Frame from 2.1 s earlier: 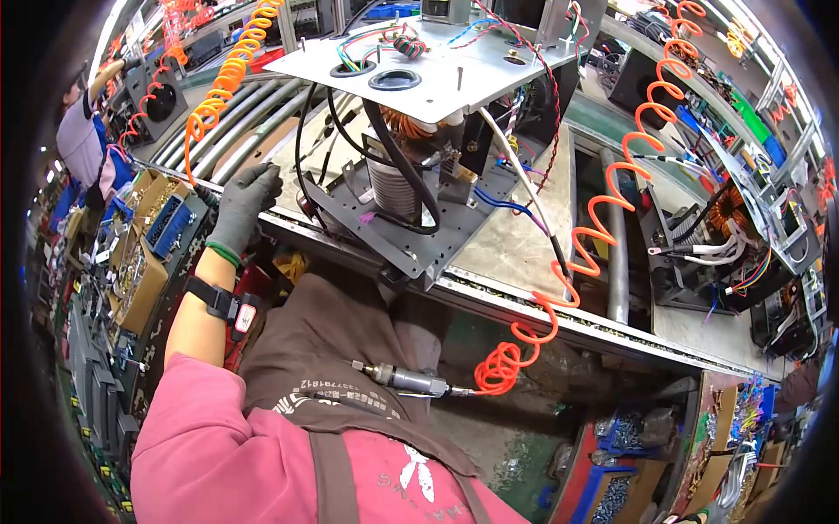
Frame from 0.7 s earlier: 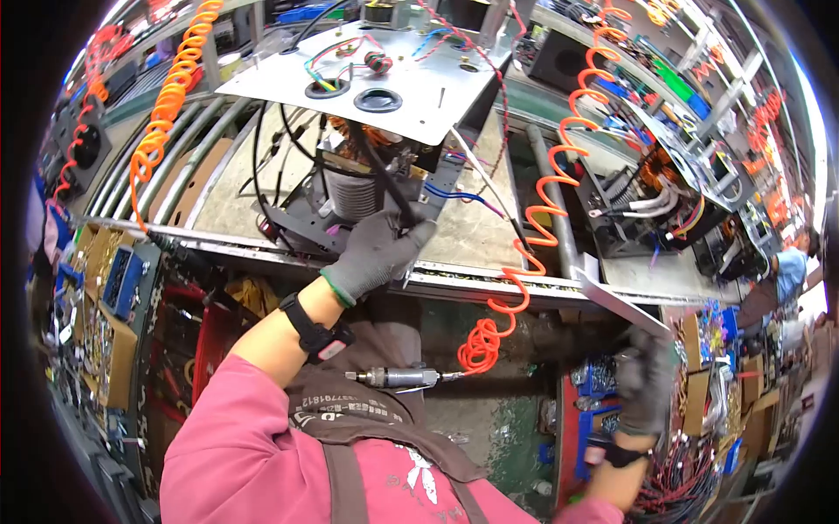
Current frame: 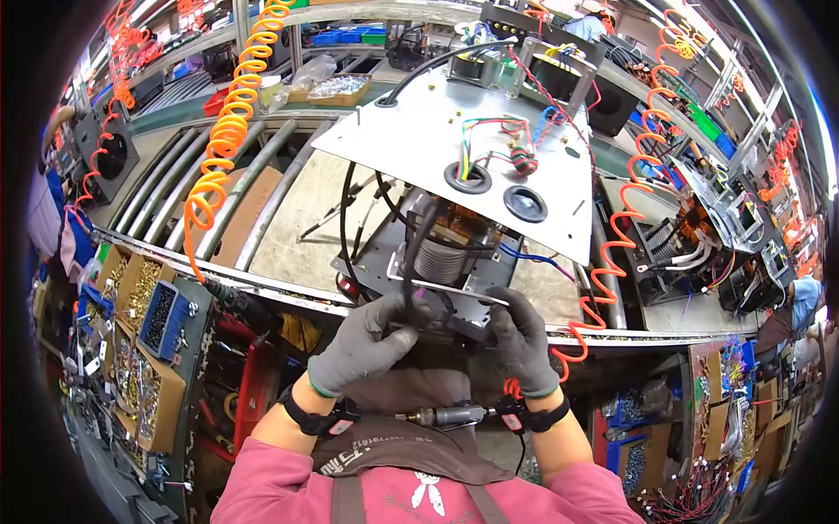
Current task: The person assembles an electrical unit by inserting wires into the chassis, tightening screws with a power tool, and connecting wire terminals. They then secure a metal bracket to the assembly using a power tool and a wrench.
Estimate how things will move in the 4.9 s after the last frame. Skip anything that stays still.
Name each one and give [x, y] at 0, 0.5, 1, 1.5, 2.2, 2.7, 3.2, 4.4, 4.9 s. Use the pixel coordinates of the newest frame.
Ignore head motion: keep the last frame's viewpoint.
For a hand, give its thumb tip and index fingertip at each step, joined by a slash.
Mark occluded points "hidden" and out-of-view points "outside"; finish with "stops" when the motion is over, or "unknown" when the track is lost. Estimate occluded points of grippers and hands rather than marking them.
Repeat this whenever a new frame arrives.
electrical unit chassis with silver top plate: [459, 190] [462, 192] [479, 200] stops
bent flat metal bracket: [448, 288] [440, 282] [441, 292] [446, 297] [459, 316] [472, 309] [494, 302] [465, 315] [467, 314]
small copper terminal piece: hidden hidden hidden hidden hidden hidden hidden [111, 329] [246, 308]
left hand: [411, 332]/[425, 308] [391, 268]/[388, 241] [402, 276]/[397, 236] [392, 283]/[396, 252] [241, 317]/[227, 286] [113, 347]/[112, 345] [125, 344]/[122, 341] [112, 340]/[106, 336] [241, 320]/[234, 286]
right hand: [495, 311]/[489, 295] [482, 319]/[483, 301] [460, 337]/[481, 315] [478, 341]/[490, 321] [503, 330]/[502, 320] [514, 326]/[518, 314] [529, 327]/[535, 317] [503, 329]/[508, 318] [505, 334]/[508, 318]

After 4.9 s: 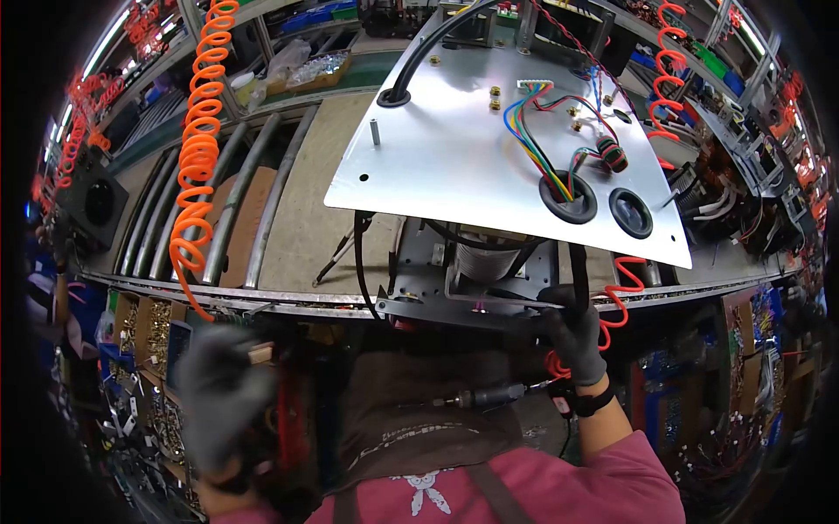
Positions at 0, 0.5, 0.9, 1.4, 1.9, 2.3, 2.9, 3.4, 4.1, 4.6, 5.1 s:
bent flat metal bracket: [501, 299] [496, 297] [493, 299] [497, 297] [495, 296] [492, 294] [490, 290] [481, 288] hidden hidden hidden
small copper terminal piece: [260, 354] hidden hidden hidden hidden hidden hidden hidden [454, 268] stops
left hand: [258, 368]/[241, 334] [425, 282]/[428, 269] [419, 278]/[423, 266] [429, 273]/[432, 259] [431, 270]/[433, 257] [438, 267]/[441, 256] [442, 268]/[441, 252] [451, 281]/[442, 257] [316, 333]/[306, 304] [197, 438]/[192, 435] [205, 447]/[200, 444]
right hand: [545, 316]/[546, 297] [542, 315]/[544, 300] [540, 314]/[545, 298] [539, 314]/[542, 295] [537, 312]/[541, 292] [539, 310]/[543, 286] [509, 355]/[513, 323] [490, 299]/[492, 273] [464, 280]/[468, 257] [475, 267]/[480, 250] [470, 273]/[473, 250]

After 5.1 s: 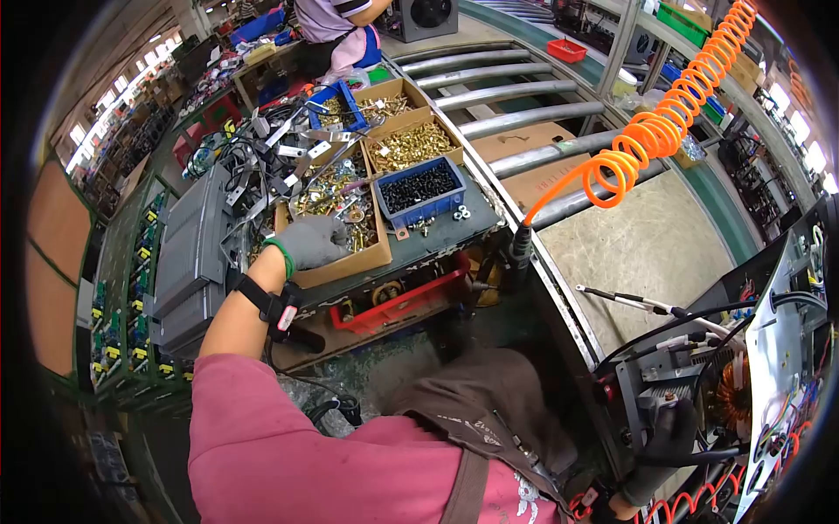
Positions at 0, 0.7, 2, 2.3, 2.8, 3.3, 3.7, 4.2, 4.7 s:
left hand: [343, 253]/[337, 244] [348, 169]/[351, 161] [338, 150]/[334, 128] [341, 147]/[337, 134] [365, 128]/[361, 126] [676, 404]/[677, 398] [670, 394]/[669, 380] [654, 402]/[660, 384] [659, 404]/[665, 390]

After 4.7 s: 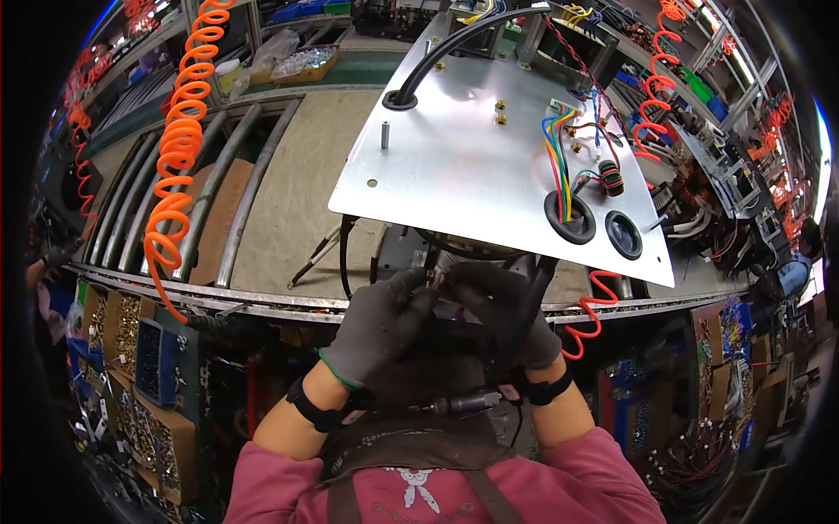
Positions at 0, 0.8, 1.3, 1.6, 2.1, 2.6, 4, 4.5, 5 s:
left hand: [429, 294]/[425, 274] [426, 286]/[429, 275] [416, 276]/[422, 273] [414, 276]/[423, 275] [438, 288]/[425, 273] stops
right hand: [462, 296]/[456, 272] [457, 289]/[459, 267] [428, 311]/[427, 291] [429, 309]/[433, 291] [458, 288]/[463, 277] [460, 289]/[461, 277] [458, 288]/[459, 274] [458, 291]/[454, 275] [460, 276]/[459, 265]

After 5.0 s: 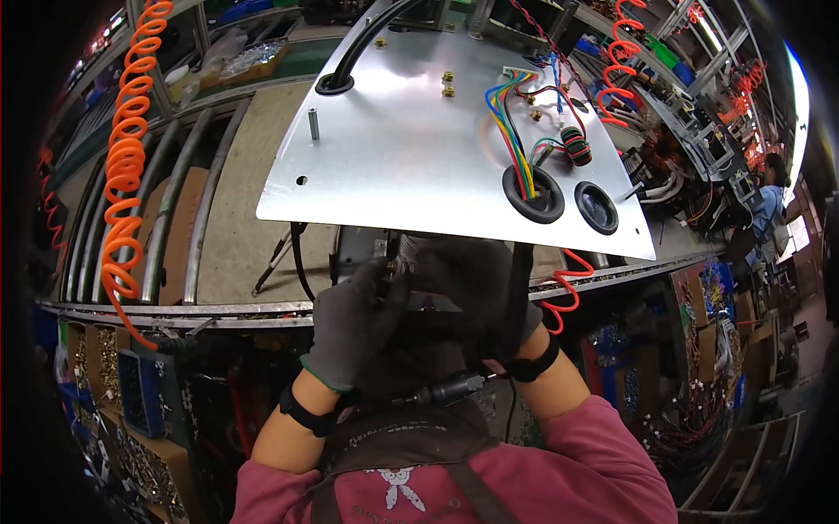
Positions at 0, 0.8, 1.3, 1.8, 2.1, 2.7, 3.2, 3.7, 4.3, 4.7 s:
electrical unit chassis with silver top plate: [448, 164] [448, 164] [448, 164] [448, 164] [448, 164] [448, 164] [448, 164] [448, 168] [374, 158] [358, 154]
bent flat metal bracket: hidden hidden hidden hidden hidden hidden hidden [451, 290] [380, 284] [374, 288]
left hand: [401, 281]/[382, 265] [398, 282]/[384, 262] [400, 283]/[387, 262] [399, 283]/[387, 261] [400, 284]/[386, 261] [399, 282]/[387, 262] [394, 282]/[386, 262] [406, 300]/[394, 271] [312, 248]/[310, 241] [311, 247]/[307, 245]
right hand: [423, 264]/[421, 253] [423, 266]/[420, 253] [462, 256]/[420, 251] [421, 284]/[420, 261] [422, 287]/[416, 256] [428, 281]/[416, 256] [428, 282]/[420, 261] [516, 286]/[512, 273] [438, 297]/[439, 278] [435, 307]/[439, 282]

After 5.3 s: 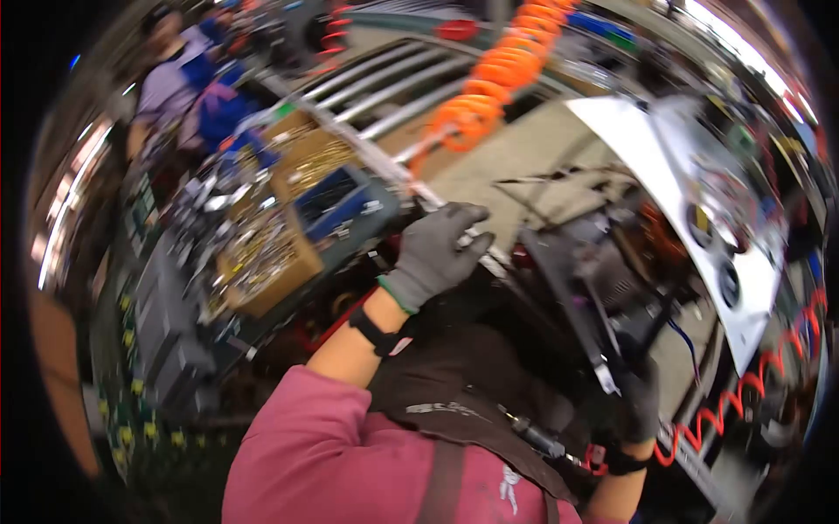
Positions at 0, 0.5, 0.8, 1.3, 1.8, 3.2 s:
bent flat metal bracket: [603, 327] [613, 315] [616, 318] [621, 324] [620, 302] [592, 284]
left hand: [485, 235]/[482, 213] [561, 378]/[567, 324] [615, 383]/[617, 356] [555, 318]/[556, 285] [257, 306]/[252, 307] [614, 460]/[624, 446]
right hand: [617, 362]/[616, 337] [616, 367]/[609, 353] [615, 370]/[609, 356] [618, 360]/[613, 349] [626, 359]/[620, 351] [632, 471]/[637, 444]

